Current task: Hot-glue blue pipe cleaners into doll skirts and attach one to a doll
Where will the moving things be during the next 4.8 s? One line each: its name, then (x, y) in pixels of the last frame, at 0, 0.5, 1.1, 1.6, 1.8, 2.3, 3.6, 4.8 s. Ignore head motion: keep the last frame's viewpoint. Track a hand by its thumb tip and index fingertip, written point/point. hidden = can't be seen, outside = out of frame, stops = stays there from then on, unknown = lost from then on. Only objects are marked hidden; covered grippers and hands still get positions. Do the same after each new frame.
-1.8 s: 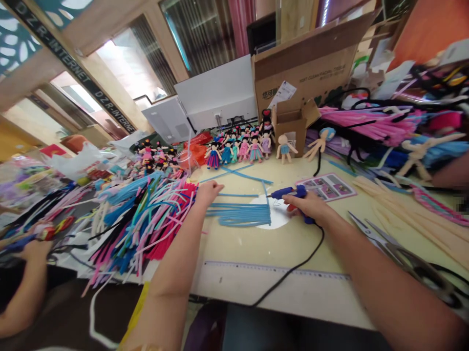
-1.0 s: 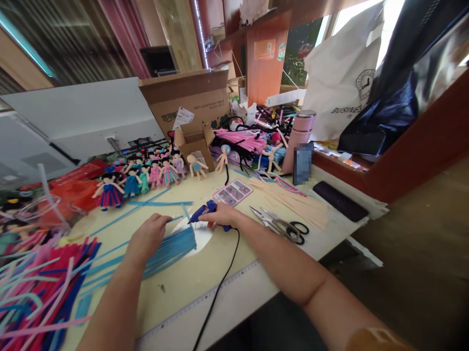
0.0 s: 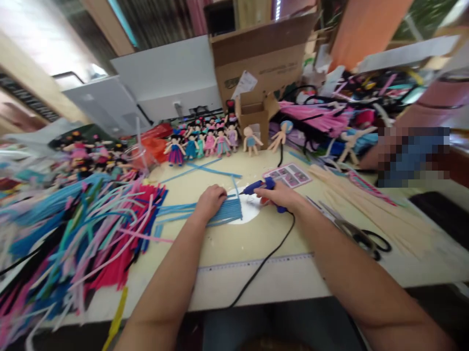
blue hot glue gun: (262, 186) (261, 189) (261, 187) (259, 189) (259, 189) (259, 190) (258, 190) (253, 189)

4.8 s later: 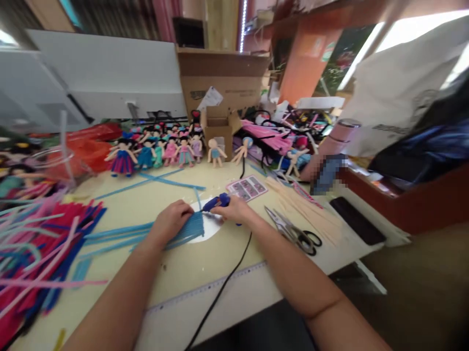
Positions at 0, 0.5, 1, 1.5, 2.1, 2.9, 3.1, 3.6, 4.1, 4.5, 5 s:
blue pipe cleaner: (147, 226) (152, 223) (150, 227) (150, 227) (150, 226) (155, 221) (155, 217) (152, 224) stops
left hand: (192, 212)/(195, 215) (194, 211)/(196, 214) (191, 213)/(196, 215) (191, 214)/(197, 215) (190, 214)/(197, 215) (151, 218)/(160, 217) (150, 216)/(159, 212) (191, 215)/(195, 214) stops

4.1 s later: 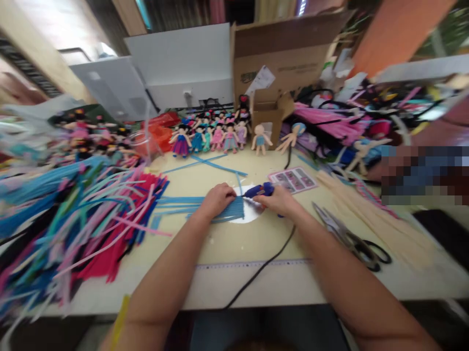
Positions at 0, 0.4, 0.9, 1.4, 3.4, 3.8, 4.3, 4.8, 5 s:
blue pipe cleaner: (193, 165) (193, 165) (193, 165) (193, 165) (193, 165) (193, 165) (192, 165) (202, 186) (202, 192)
left hand: (232, 197)/(235, 198) (234, 195)/(235, 197) (232, 196)/(235, 199) (232, 197)/(235, 199) (302, 157)/(299, 155) (210, 163)/(215, 164) (207, 157)/(209, 158) (214, 184)/(216, 186) (211, 193)/(215, 194)

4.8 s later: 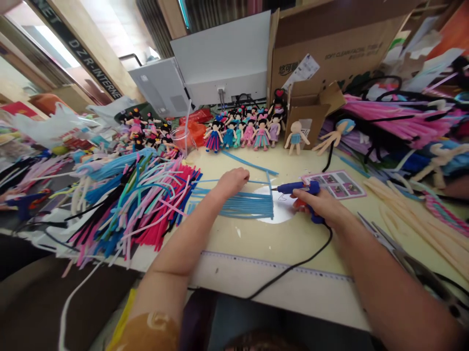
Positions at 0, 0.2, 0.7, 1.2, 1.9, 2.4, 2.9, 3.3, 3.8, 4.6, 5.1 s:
blue pipe cleaner: (233, 180) (233, 186) (233, 186) (232, 189) stops
left hand: (245, 179)/(248, 182) (242, 188)/(245, 189) (252, 186)/(254, 189) (251, 190)/(254, 192) (259, 190)/(260, 192) (259, 190)/(260, 192) (259, 190)/(260, 192) (259, 190)/(261, 193) stops
right hand: (292, 190)/(291, 196) (292, 191)/(291, 197) (291, 195)/(294, 200) (291, 195)/(295, 200) stops

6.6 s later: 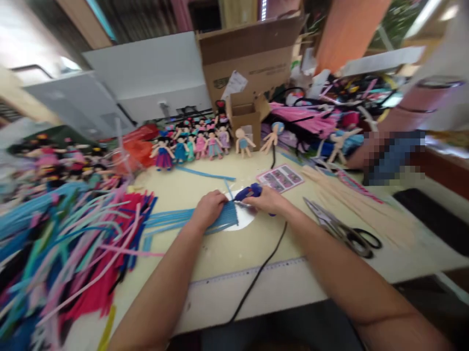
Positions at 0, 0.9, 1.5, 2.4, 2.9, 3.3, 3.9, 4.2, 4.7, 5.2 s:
blue pipe cleaner: (206, 175) (206, 156) (193, 206) (191, 210) stops
left hand: (221, 202)/(227, 204) (216, 159)/(221, 159) (220, 199)/(222, 199) (221, 199)/(225, 199) stops
right hand: (242, 200)/(249, 205) (248, 188)/(249, 196) (246, 191)/(247, 196) stops

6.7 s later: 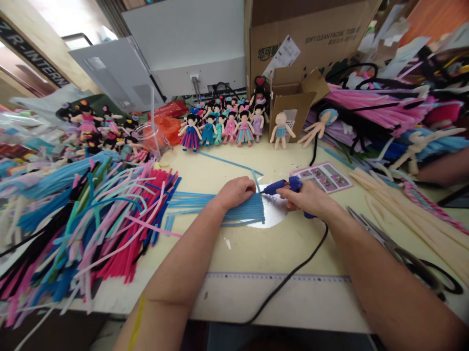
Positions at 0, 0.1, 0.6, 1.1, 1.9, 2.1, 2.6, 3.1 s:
blue pipe cleaner: (216, 195) (216, 195) (216, 195) (230, 195) hidden hidden hidden hidden
blue pipe cleaner: (231, 163) (231, 163) (231, 163) (230, 164) (217, 191) (218, 191) (216, 193) (215, 193)
left hand: (251, 191)/(254, 194) (251, 192)/(254, 194) (252, 192)/(254, 194) (246, 162)/(249, 164) (247, 188)/(249, 190) stops

